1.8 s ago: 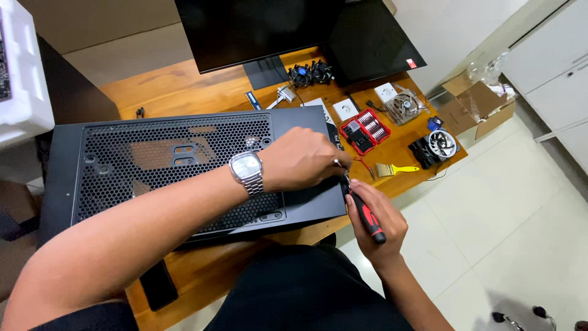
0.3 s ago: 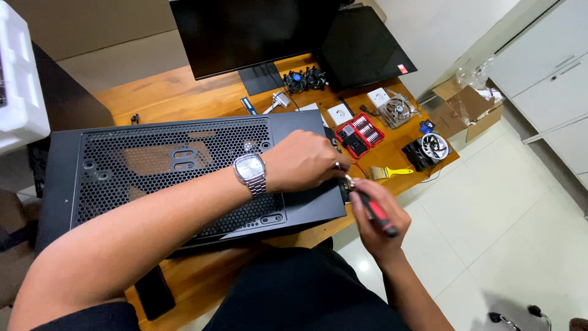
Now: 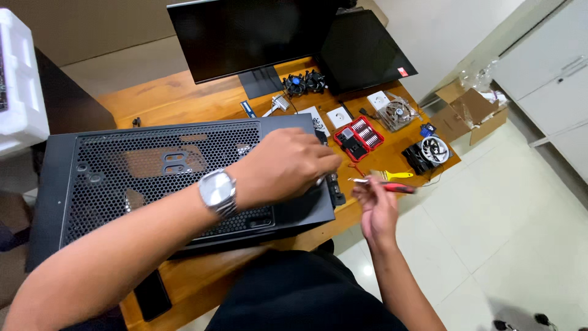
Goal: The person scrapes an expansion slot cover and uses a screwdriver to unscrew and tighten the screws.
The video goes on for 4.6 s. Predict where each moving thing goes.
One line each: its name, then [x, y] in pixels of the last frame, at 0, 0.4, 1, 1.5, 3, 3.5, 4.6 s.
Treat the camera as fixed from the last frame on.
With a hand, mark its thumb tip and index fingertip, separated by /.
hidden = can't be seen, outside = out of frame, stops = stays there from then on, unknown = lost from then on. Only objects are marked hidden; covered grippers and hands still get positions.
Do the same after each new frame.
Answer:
red and black screwdriver: [388, 186] [365, 167] [343, 132] [331, 142] [343, 134] [362, 172] [351, 157]
thin metal scraping tool: [320, 181] [297, 230] [353, 230] [348, 227] [340, 231] [345, 228] [318, 190]
left hand: [326, 164]/[332, 168] [314, 212]/[314, 203] [350, 205]/[348, 201] [347, 204]/[347, 202] [342, 207]/[342, 205] [348, 208]/[348, 206] [336, 182]/[335, 174]
right hand: [373, 180]/[369, 178] [350, 168]/[349, 163] [342, 165]/[330, 155] [332, 170]/[325, 163] [343, 149]/[335, 148] [355, 180]/[354, 180] [341, 164]/[338, 158]

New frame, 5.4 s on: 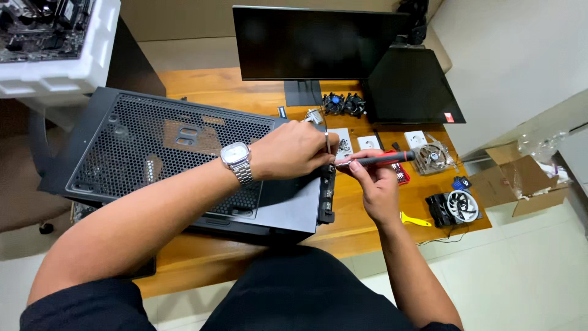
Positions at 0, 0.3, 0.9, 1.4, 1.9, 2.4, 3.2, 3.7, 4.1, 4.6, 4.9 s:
thin metal scraping tool: [328, 143] [329, 143] [333, 167] [339, 169] [340, 172] [335, 171] [335, 169] [333, 171] stops
left hand: [333, 156]/[321, 156] [334, 156]/[317, 158] [340, 155]/[337, 157] [355, 169]/[346, 161] [360, 171]/[346, 166] [353, 170]/[340, 165] [346, 174]/[339, 165] stops
right hand: [352, 162]/[352, 156] [348, 164]/[348, 159] [352, 160]/[359, 147] [380, 164]/[383, 144] [386, 158]/[394, 155] [384, 154]/[394, 156] [391, 165]/[388, 149] [390, 160]/[391, 154] [387, 147]/[395, 155] [385, 145]/[403, 158] [389, 164]/[394, 154]

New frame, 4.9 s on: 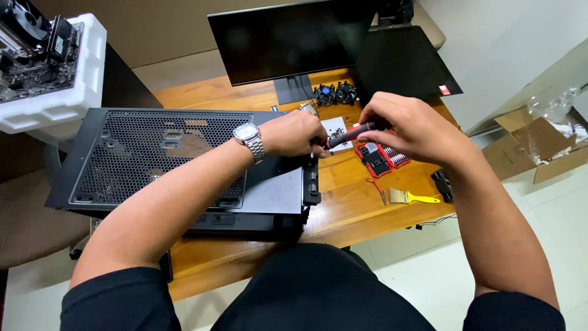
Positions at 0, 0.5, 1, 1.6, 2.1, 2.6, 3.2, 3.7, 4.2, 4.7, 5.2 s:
red and black screwdriver: [350, 134] [349, 134] [349, 130] [358, 154] [353, 134] [348, 139] [350, 137] [351, 134] [334, 129] stops
thin metal scraping tool: [311, 153] [306, 151] [306, 147] [276, 118] [289, 145] [294, 153] [294, 154] [295, 152] [303, 152] stops
left hand: [326, 154]/[320, 151] [321, 152]/[317, 148] [324, 150]/[320, 147] [309, 105]/[295, 121] [312, 132]/[301, 136] [303, 141]/[315, 142] [301, 144]/[313, 144] [307, 139]/[307, 142] [318, 146]/[314, 144] stops
right hand: [361, 136]/[366, 125] [357, 118]/[376, 129] [360, 107]/[372, 122] [365, 149]/[358, 151] [364, 134]/[354, 128] [358, 139]/[348, 134] [359, 135]/[348, 132] [359, 132]/[350, 125] [341, 120]/[361, 116] [342, 111]/[365, 119] [352, 111]/[367, 117]

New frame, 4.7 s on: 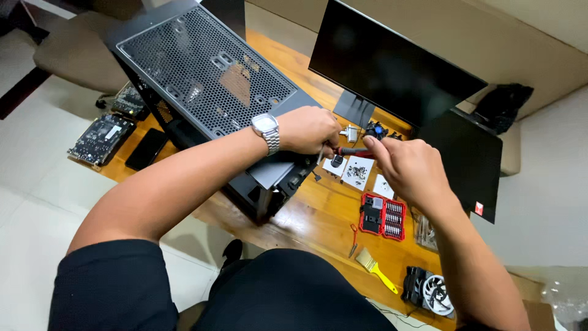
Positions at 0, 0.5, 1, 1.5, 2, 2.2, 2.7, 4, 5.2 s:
red and black screwdriver: [356, 152] [354, 154] [360, 154] [364, 153] [404, 163] [370, 196] [325, 191] [332, 162] [345, 176]
thin metal scraping tool: [321, 154] [319, 154] [322, 151] [322, 147] [320, 131] [308, 127] [299, 149] [327, 125] [333, 124]
left hand: [332, 157]/[329, 149] [333, 157]/[331, 151] [334, 157]/[333, 152] [331, 155]/[332, 154] [347, 135]/[339, 142] [339, 131]/[329, 128] [319, 133]/[328, 114] [327, 151]/[327, 145] [330, 146]/[328, 149]
right hand: [369, 142]/[384, 164] [377, 149]/[386, 164] [371, 158]/[380, 157] [372, 158]/[379, 149] [426, 167]/[415, 168] [366, 198]/[368, 192] [319, 203]/[329, 169] [335, 160]/[330, 172] [346, 166]/[335, 178]

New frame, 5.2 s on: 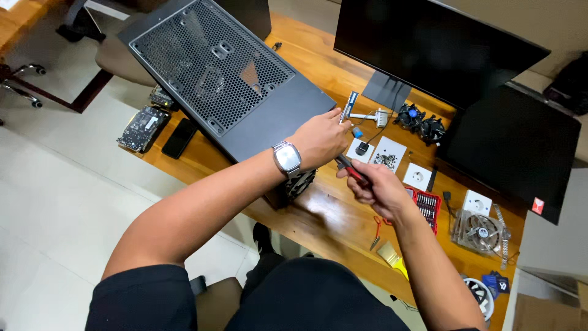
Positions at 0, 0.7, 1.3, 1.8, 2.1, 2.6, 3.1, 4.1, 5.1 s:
red and black screwdriver: [353, 171] [354, 168] [346, 160] [343, 159] [342, 158] [352, 213] [356, 185] [367, 213] [306, 238]
thin metal scraping tool: [345, 113] [346, 110] [347, 109] [344, 109] [343, 109] [320, 101] [274, 109] [262, 112] [256, 242]
left hand: [340, 137]/[339, 140] [343, 137]/[342, 142] [345, 141]/[343, 143] [337, 138]/[333, 140] [335, 139]/[332, 140] [343, 117]/[353, 104] [299, 106]/[298, 102] [295, 115]/[290, 98] [282, 233]/[279, 235]
right hand: [353, 160]/[343, 173] [350, 155]/[352, 170] [344, 156]/[344, 168] [345, 164]/[348, 157] [342, 154]/[339, 164] [354, 205]/[347, 207] [341, 167]/[336, 178] [354, 197]/[347, 201] [307, 242]/[291, 221]

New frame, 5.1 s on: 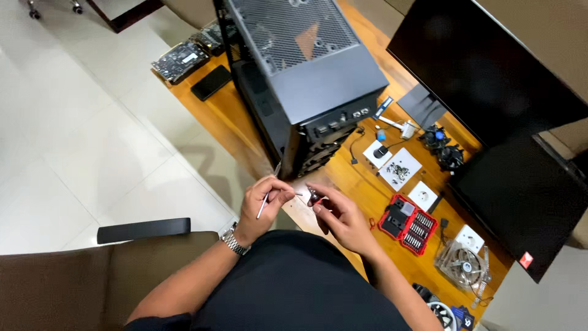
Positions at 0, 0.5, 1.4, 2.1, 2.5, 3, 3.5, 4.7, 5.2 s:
red and black screwdriver: [316, 204] [280, 197] [308, 186] [322, 169] [320, 169] [317, 168] [318, 169] [331, 159] [333, 164]
thin metal scraping tool: [268, 191] [239, 188] [249, 173] [299, 102] [302, 95] [247, 153] [237, 148] [334, 124] [334, 124]
left hand: [295, 192]/[291, 193] [264, 184]/[262, 185] [270, 171]/[278, 171] [320, 146]/[326, 109] [318, 147]/[325, 108] [257, 158]/[279, 153] [247, 152]/[269, 152] [320, 151]/[337, 138] [327, 146]/[327, 144]
right hand: [316, 207]/[307, 184] [280, 206]/[272, 184] [309, 189]/[305, 170] [314, 170]/[319, 148] [313, 165]/[319, 145] [311, 167]/[318, 150] [312, 170]/[322, 152] [331, 162]/[329, 167] [333, 162]/[329, 164]

